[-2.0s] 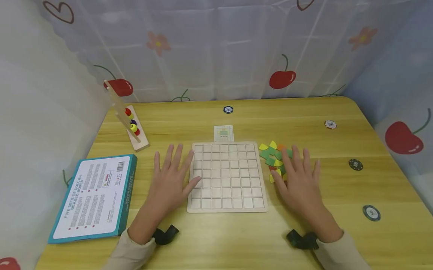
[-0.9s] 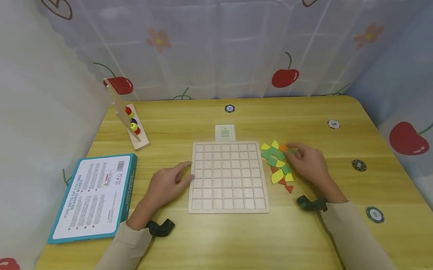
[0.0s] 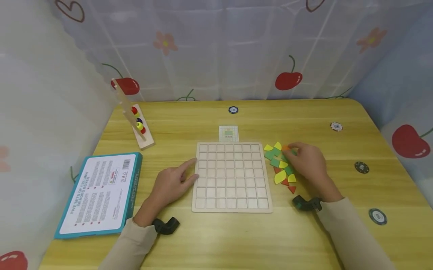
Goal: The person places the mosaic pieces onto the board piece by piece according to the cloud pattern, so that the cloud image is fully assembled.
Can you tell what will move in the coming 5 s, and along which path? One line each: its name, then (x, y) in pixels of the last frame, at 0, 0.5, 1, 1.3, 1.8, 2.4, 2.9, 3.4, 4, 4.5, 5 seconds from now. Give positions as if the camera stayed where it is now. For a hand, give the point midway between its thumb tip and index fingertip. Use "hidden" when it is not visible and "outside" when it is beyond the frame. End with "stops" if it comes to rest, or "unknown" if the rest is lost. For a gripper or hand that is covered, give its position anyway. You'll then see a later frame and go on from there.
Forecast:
orange square tile: (286, 149) (285, 147) (276, 145) (259, 148) (233, 154) (229, 155) stops
right hand: (288, 150) (287, 149) (277, 147) (260, 150) (234, 156) (230, 155) (230, 153) (246, 145) (283, 144) stops

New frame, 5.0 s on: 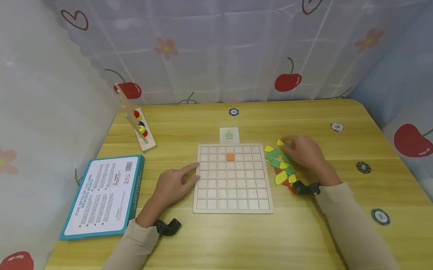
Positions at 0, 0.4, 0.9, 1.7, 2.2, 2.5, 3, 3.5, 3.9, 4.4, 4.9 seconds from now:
yellow quarter-circle tile: (280, 143) (278, 142) (276, 142) (241, 156) stops
right hand: (283, 144) (281, 144) (277, 143) (244, 157) (240, 157) (240, 157) (247, 154) (287, 160) (286, 168) (288, 166) (286, 164)

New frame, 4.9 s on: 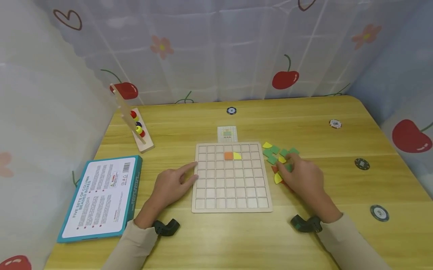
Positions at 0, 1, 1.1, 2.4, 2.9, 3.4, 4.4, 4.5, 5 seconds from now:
yellow quarter-circle tile: (281, 159) (282, 162) (281, 161) (247, 163) stops
yellow quarter-circle tile: (292, 178) (292, 178) (292, 178) (292, 178) (292, 178) (292, 178) (296, 176) (299, 175) (301, 176)
right hand: (285, 162) (284, 162) (282, 161) (248, 163) (253, 158) (296, 168) (297, 177) (299, 176) (302, 176)

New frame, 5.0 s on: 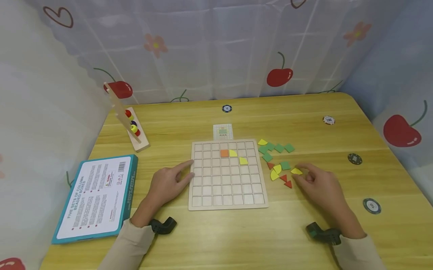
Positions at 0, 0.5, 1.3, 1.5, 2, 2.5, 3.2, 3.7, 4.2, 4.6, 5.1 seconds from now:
yellow quarter-circle tile: (296, 172) (289, 170) (246, 172) stops
right hand: (297, 172) (288, 171) (246, 172) (246, 172) (245, 172) (247, 171) (266, 160) (271, 142) (264, 142) (264, 138) (267, 131)

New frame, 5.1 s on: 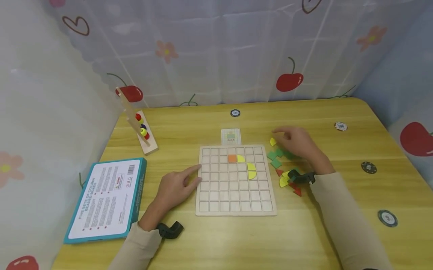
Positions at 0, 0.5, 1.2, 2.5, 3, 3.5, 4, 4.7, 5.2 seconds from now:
yellow quarter-circle tile: (273, 142) (272, 141) (237, 154) (223, 159) stops
right hand: (275, 136) (275, 142) (240, 154) (241, 150) (279, 174) (289, 177) (290, 176) (292, 177) (296, 184)

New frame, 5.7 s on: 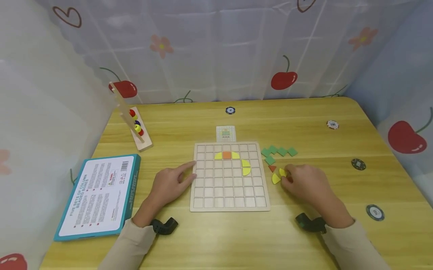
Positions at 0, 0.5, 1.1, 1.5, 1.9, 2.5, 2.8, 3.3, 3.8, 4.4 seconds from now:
yellow quarter-circle tile: (282, 173) (291, 200) (292, 200) (286, 198) (244, 184) (212, 167) (211, 167) (208, 164) stops
right hand: (290, 180) (286, 174) (293, 202) (287, 198) (247, 188) (213, 168) (214, 167) (211, 165) (213, 164) (227, 179)

